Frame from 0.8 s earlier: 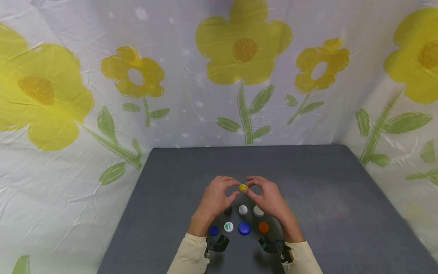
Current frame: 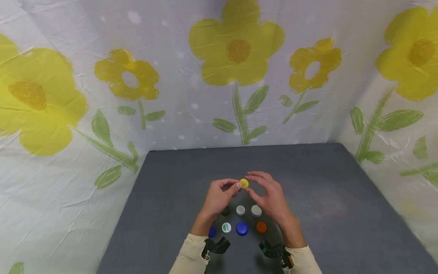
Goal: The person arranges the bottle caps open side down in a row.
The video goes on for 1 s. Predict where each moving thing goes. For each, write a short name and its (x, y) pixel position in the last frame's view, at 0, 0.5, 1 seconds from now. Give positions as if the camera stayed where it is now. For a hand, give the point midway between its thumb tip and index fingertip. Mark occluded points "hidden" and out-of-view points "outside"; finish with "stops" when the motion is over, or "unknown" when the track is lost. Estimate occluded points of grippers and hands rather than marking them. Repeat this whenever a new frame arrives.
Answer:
yellow bottle cap: (244, 183) (263, 187) (272, 205)
left hand: (237, 184) (257, 188) (266, 204)
right hand: (242, 184) (261, 189) (269, 205)

